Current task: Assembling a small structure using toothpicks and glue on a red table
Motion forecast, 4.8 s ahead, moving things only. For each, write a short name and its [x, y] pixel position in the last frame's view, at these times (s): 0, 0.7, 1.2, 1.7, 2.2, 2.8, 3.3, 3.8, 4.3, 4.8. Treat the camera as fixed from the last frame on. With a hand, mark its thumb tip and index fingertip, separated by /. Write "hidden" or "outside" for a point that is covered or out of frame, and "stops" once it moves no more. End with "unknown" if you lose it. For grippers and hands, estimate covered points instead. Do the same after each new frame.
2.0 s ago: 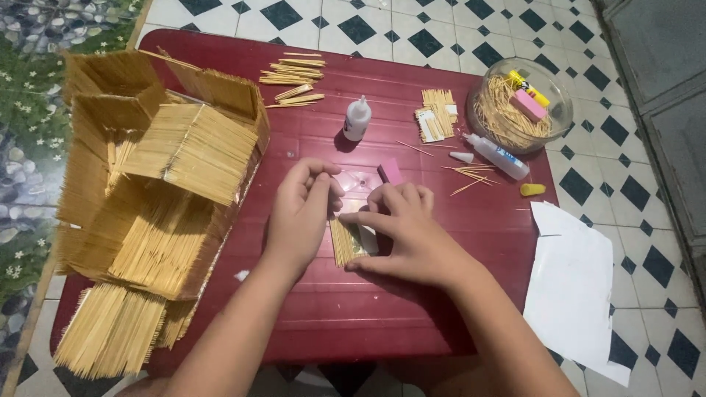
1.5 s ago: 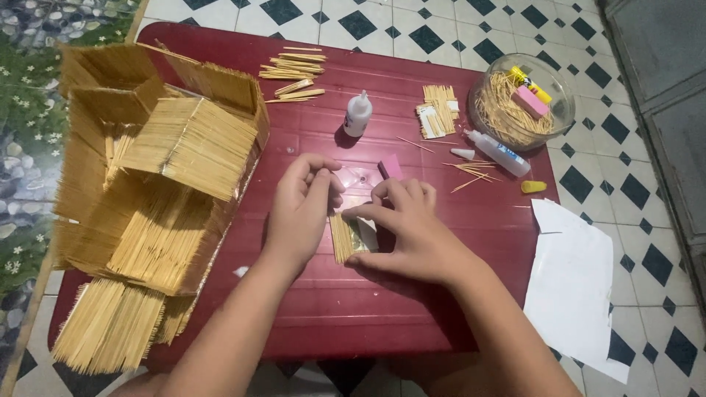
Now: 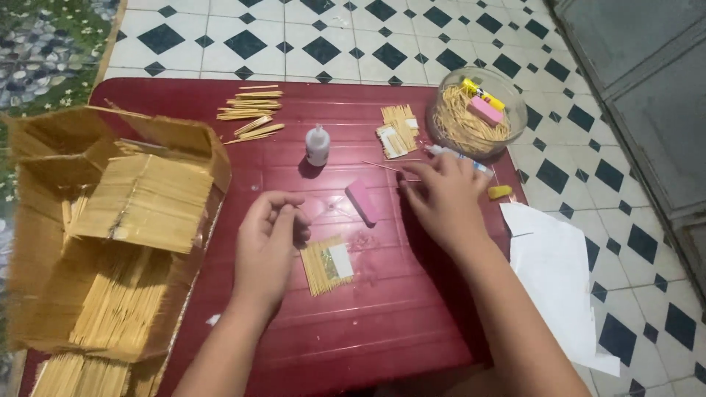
pink sanding block: [362, 202] [362, 202] [362, 202] [346, 204] [330, 207] [335, 199] [335, 199] [337, 196] stops
single toothpick: [382, 165] hidden hidden [314, 180] hidden hidden hidden hidden hidden hidden
left hand: [286, 207]/[302, 200] [308, 214]/[320, 199] [351, 209]/[351, 202] [330, 195]/[333, 194] [333, 203]/[340, 211] [319, 210]/[326, 209] [314, 209]/[320, 205] [319, 205]/[326, 202] [323, 206]/[333, 207] [327, 203]/[333, 204]
right hand: [407, 189]/[408, 174] [385, 192]/[394, 190] [353, 216]/[362, 203] [367, 209]/[368, 197] [354, 190]/[364, 225] [349, 220]/[352, 194] [346, 220]/[348, 190] [349, 215]/[354, 185] [352, 206]/[355, 183] [349, 217]/[355, 185]

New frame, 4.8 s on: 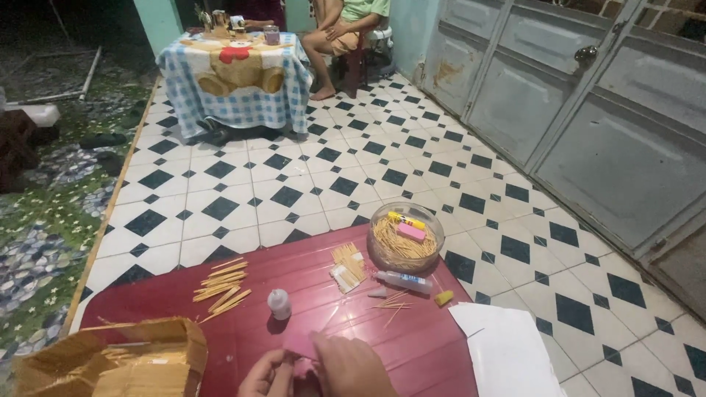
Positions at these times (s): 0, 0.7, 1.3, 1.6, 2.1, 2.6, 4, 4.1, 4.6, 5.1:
pink sanding block: [301, 344] [317, 327] [290, 354] [293, 345] [289, 356] [292, 349] [298, 338] [315, 322] [310, 326] [292, 340]
right hand: [314, 365]/[313, 334] [329, 346]/[317, 320] [302, 369]/[304, 339] [310, 358]/[308, 335] [303, 372]/[304, 342] [305, 363]/[305, 343] [309, 358]/[312, 350] [323, 345]/[320, 326] [315, 345]/[300, 320] [307, 357]/[302, 327]

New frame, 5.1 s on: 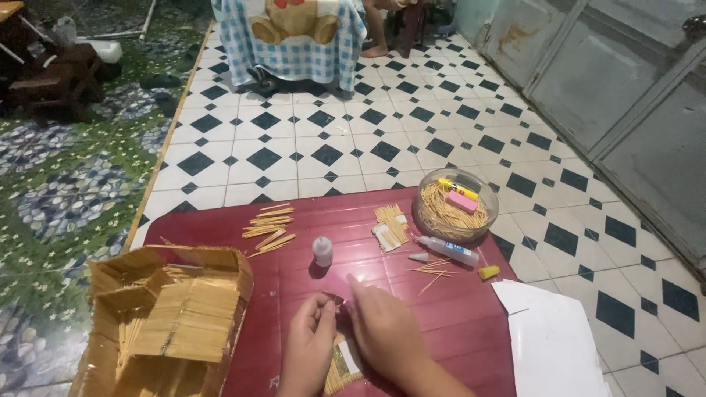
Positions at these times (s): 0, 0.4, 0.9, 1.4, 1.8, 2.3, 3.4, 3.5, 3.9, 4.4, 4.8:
pink sanding block: [338, 287] [346, 283] [345, 283] [360, 273] [338, 289] [336, 291] [339, 287] [355, 276] [336, 288] [347, 280] [341, 282]
right hand: [351, 305]/[348, 276] [357, 304]/[354, 275] [356, 304]/[356, 279] [370, 293]/[366, 274] [352, 305]/[348, 283] [349, 308]/[345, 282] [354, 304]/[350, 280] [364, 296]/[365, 271] [354, 306]/[347, 278] [360, 299]/[358, 276] [356, 302]/[351, 279]

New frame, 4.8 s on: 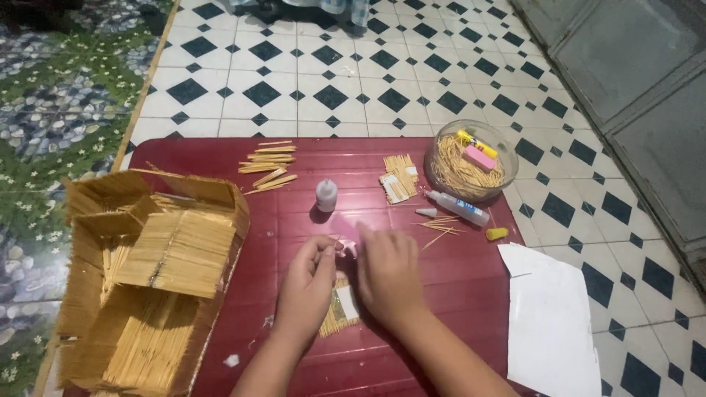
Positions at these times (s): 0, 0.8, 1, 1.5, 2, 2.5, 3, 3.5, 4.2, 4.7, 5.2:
pink sanding block: [346, 229] [345, 230] [343, 233] [356, 228] [358, 226] [354, 229] [351, 230] [364, 221] [357, 226] [355, 227] [341, 233]
right hand: [360, 251]/[357, 227] [364, 249]/[363, 222] [359, 251]/[356, 225] [366, 249]/[366, 222] [367, 248]/[368, 225] [367, 248]/[366, 223] [367, 250]/[363, 225] [376, 244]/[375, 222] [368, 247]/[369, 216] [365, 248]/[366, 217] [359, 255]/[354, 225]

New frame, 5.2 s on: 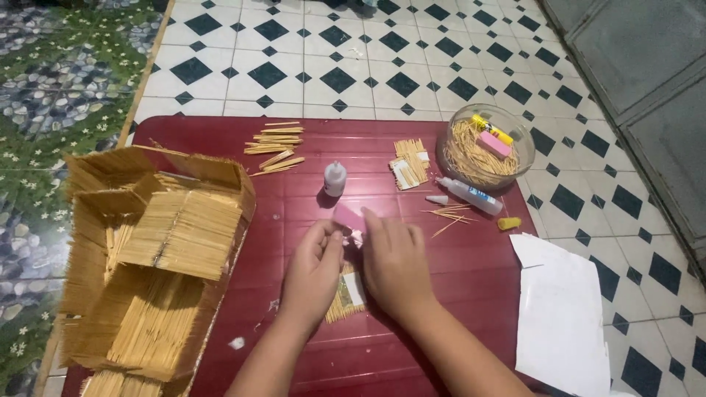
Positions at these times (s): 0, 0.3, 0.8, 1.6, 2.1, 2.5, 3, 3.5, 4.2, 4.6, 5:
pink sanding block: [350, 217] [351, 216] [349, 217] [358, 213] [368, 206] [346, 219] [359, 215] [366, 208] [349, 214] [356, 214] [358, 211]
right hand: [367, 240]/[363, 209] [371, 239]/[367, 207] [367, 237]/[364, 209] [371, 237]/[372, 211] [376, 230]/[379, 202] [362, 238]/[361, 211] [370, 235]/[373, 210] [378, 233]/[378, 202] [368, 233]/[364, 210] stops

